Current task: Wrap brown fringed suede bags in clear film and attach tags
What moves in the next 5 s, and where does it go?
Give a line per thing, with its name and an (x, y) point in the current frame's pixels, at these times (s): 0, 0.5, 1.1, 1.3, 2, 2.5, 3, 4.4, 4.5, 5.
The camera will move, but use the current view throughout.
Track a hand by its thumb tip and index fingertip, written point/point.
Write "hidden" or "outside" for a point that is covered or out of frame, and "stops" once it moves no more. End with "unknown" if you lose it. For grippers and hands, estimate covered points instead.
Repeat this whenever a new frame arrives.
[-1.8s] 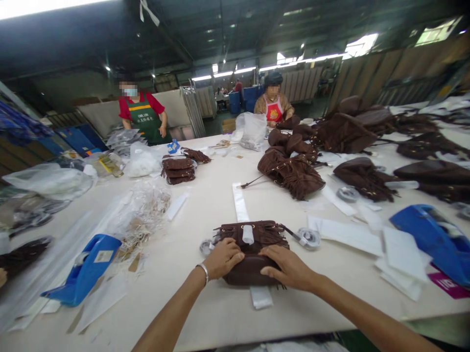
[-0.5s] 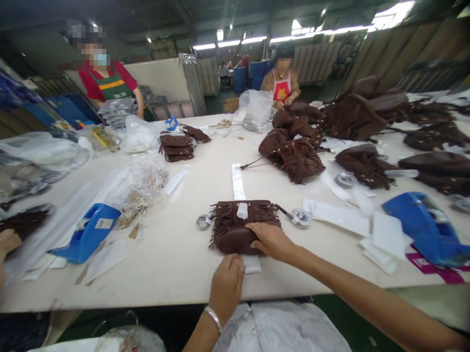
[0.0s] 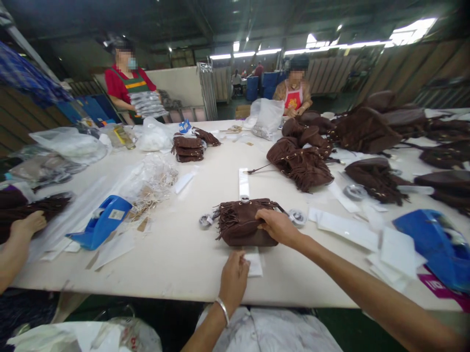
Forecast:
left hand: (247, 261)/(249, 256) (250, 239)/(245, 229) (248, 240)/(245, 244) (244, 239)/(241, 240) (229, 237)/(229, 233) (236, 239)/(234, 232) (231, 238)/(234, 239) (232, 239)/(229, 238) stops
right hand: (261, 225)/(257, 222) (259, 213)/(258, 209) (260, 226)/(259, 212) (265, 236)/(261, 219) (272, 235)/(270, 236) (262, 233)/(255, 216) (263, 241)/(255, 237) (264, 259)/(248, 250) (263, 254)/(249, 246) (212, 205)/(224, 205)

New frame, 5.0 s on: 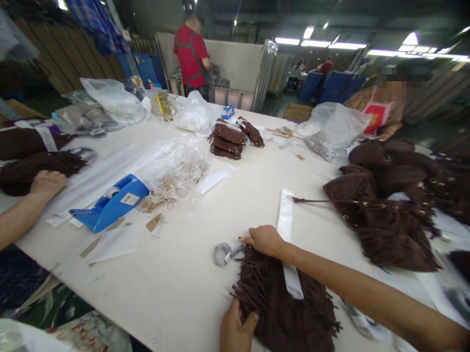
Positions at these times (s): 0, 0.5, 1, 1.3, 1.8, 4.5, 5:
brown fringed suede bag: (285, 301) (288, 302) (276, 291) (281, 290) (276, 282) (261, 245) (261, 245)
left hand: (258, 312)/(253, 299) (256, 305)/(250, 300) (260, 308)/(250, 304) outside/(296, 337) outside/(330, 335) unknown
right hand: (242, 236)/(255, 238) (246, 230)/(253, 234) outside/(328, 335) outside/(327, 350) outside unknown

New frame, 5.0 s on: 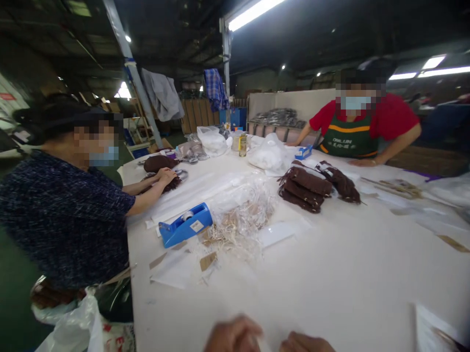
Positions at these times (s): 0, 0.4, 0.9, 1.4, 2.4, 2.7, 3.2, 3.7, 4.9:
brown paper hang tag with string: hidden (212, 265) (295, 316) (299, 316) (339, 298) (348, 303) (344, 309) (356, 347) outside
left hand: (242, 308)/(246, 299) (213, 269)/(210, 267) (299, 308)/(288, 315) (305, 309)/(296, 312) (349, 305)/(344, 298) (352, 291)/(349, 299) (346, 308)/(340, 315) outside outside

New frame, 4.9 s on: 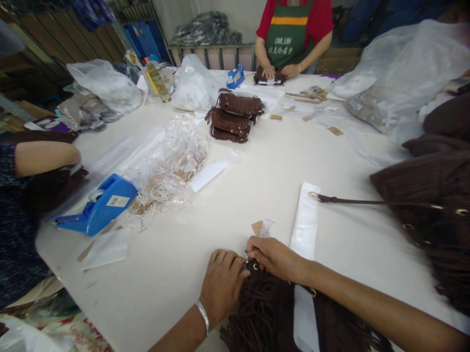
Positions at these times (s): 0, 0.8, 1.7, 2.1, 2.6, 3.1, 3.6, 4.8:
brown fringed suede bag: (301, 313) (289, 287) (288, 285) (290, 293) (291, 305) (294, 303) (297, 313) (297, 297)
left hand: (245, 271)/(246, 265) (239, 260)/(243, 260) (236, 261)/(245, 256) (236, 257)/(239, 253) (243, 266)/(249, 269) (247, 265)/(249, 273) (241, 267)/(244, 274) (246, 249)/(245, 249)
right hand: (254, 254)/(252, 258) (256, 250)/(251, 255) (251, 250)/(247, 257) (252, 255)/(248, 259) (250, 256)/(249, 260) (250, 256)/(251, 262) (252, 257)/(248, 258) (251, 243)/(251, 246)

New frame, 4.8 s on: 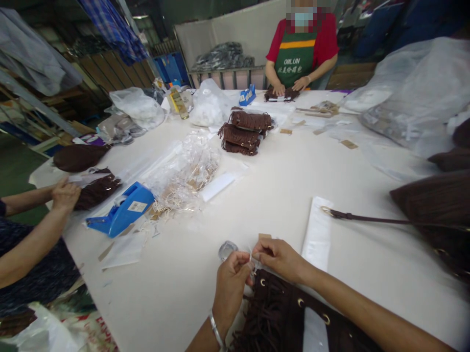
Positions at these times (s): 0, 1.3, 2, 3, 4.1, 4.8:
brown fringed suede bag: (305, 321) (305, 321) (305, 321) (305, 324) (315, 327) (315, 327)
brown paper hang tag with string: (264, 241) (256, 260) (253, 257) (218, 250) (211, 299) (211, 299)
coiled strap wrapped in clear film: (228, 251) (228, 251) (228, 251) (228, 251) (246, 245) (287, 239)
left hand: (252, 261)/(252, 261) (243, 266)/(248, 267) (257, 265)/(249, 242) (217, 251)/(219, 251) (255, 258)/(254, 259) (270, 259)/(267, 269)
right hand: (257, 255)/(257, 259) (262, 256)/(250, 247) (264, 254)/(254, 253) (265, 289)/(260, 267) (257, 243)/(250, 231) (277, 252)/(273, 242)

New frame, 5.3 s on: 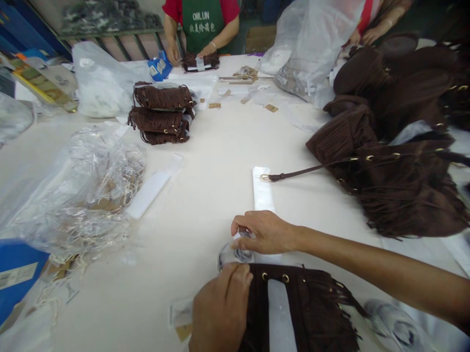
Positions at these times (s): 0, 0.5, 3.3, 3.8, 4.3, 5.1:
brown fringed suede bag: (286, 311) (291, 309) hidden hidden outside outside
left hand: (245, 276)/(246, 265) (242, 289)/(251, 288) unknown
right hand: (234, 246)/(236, 234) (243, 248)/(240, 242) unknown

